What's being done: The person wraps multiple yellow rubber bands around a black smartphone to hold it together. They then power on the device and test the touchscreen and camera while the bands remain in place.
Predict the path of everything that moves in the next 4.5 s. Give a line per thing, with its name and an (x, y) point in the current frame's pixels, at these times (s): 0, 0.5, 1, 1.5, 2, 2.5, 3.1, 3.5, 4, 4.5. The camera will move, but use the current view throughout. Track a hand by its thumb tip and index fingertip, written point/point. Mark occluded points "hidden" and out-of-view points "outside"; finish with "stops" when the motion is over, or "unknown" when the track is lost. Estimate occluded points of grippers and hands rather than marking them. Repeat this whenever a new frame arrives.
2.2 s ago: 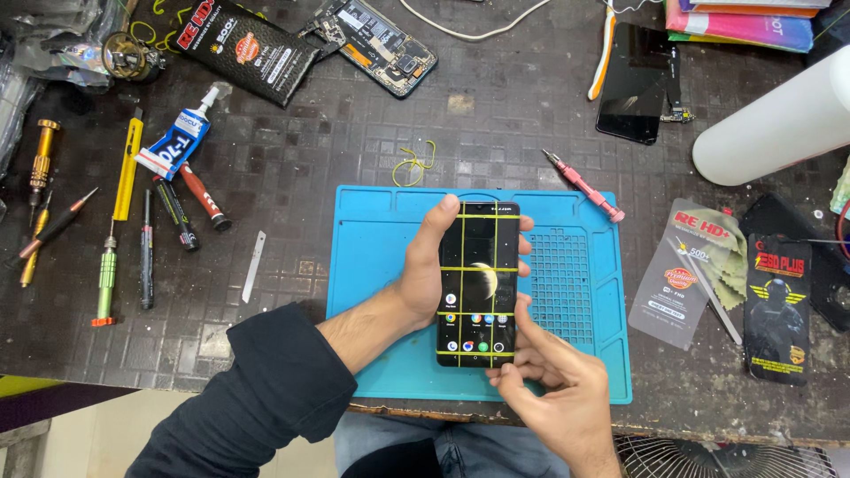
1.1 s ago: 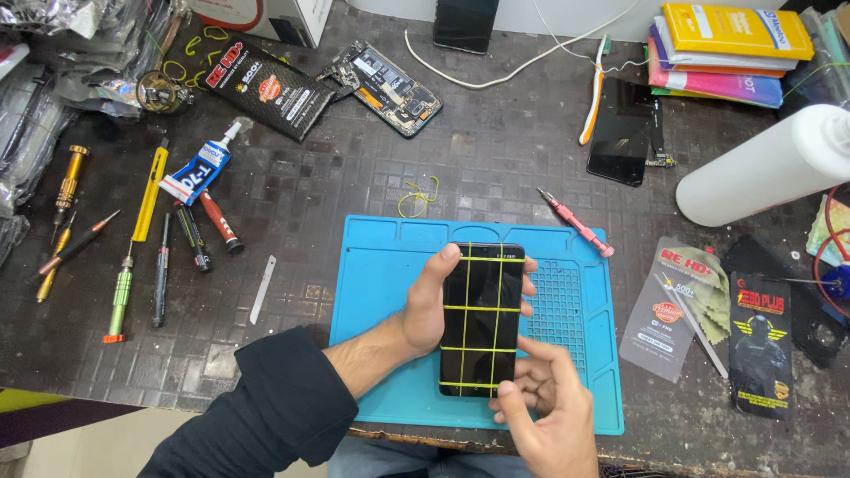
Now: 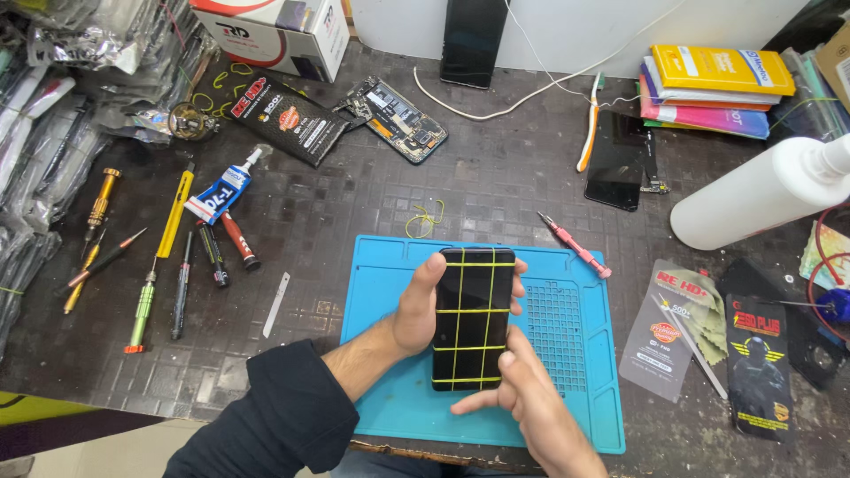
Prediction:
black smartphone with yellow rubber bands: (473, 319) (470, 318) (496, 300) (500, 298) (500, 299) stops
left hand: (432, 250)/(518, 267) (424, 235)/(514, 262) (451, 232)/(487, 254) (478, 260)/(479, 261) (478, 264)/(473, 262) stops
right hand: (505, 352)/(481, 317) (504, 331)/(460, 309) (535, 364)/(486, 293) (541, 361)/(491, 285) (539, 367)/(492, 283) (548, 313)/(491, 303) (527, 368)/(490, 284) (531, 372)/(490, 287) (537, 376)/(489, 288) (538, 379)/(488, 289)

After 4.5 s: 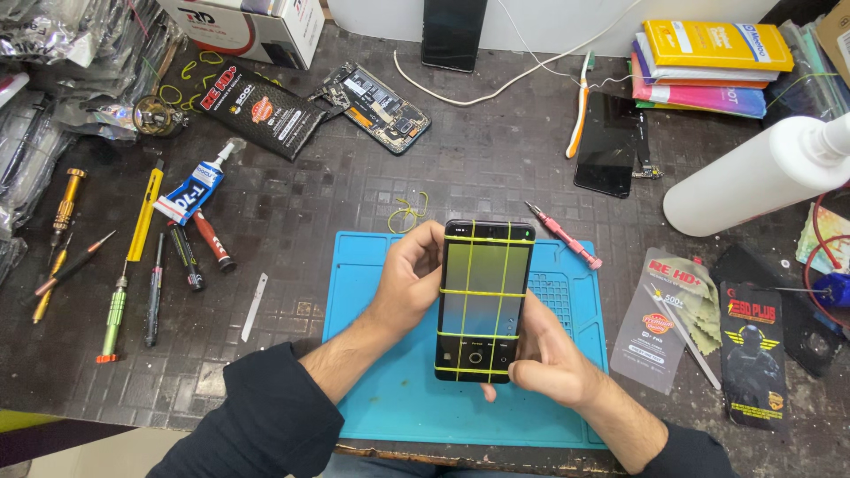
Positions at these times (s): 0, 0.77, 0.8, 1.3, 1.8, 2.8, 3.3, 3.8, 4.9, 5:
right hand: (525, 378)/(475, 285) (523, 376)/(474, 284) (524, 375)/(475, 285) (522, 372)/(474, 290) (519, 372)/(472, 290) (496, 375)/(472, 287) (471, 384)/(472, 287) (472, 384)/(472, 285) (487, 374)/(474, 286) (492, 369)/(477, 284)

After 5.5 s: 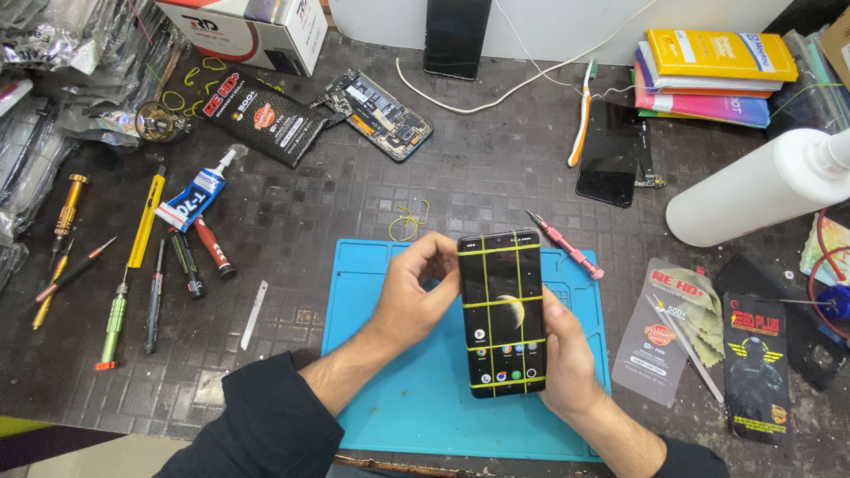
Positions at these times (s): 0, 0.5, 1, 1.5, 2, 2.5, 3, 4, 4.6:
black smartphone with yellow rubber bands: (503, 313) (509, 315) (509, 315) (514, 312) (509, 305) (447, 246) (365, 238) (308, 206) (260, 131)
left hand: (469, 269)/(466, 266) (470, 270)/(469, 264) (468, 269)/(465, 261) (468, 270)/(470, 264) (482, 283)/(489, 279) (412, 225)/(440, 222) (309, 192)/(394, 202) (272, 180)/(313, 185) (255, 153)/(251, 126)
right hand: (551, 301)/(503, 282) (553, 294)/(476, 290) (548, 309)/(476, 301) (556, 302)/(480, 294) (576, 282)/(510, 265) (572, 302)/(490, 271) (570, 294)/(491, 293) (558, 292)/(486, 310) (559, 293)/(487, 309)

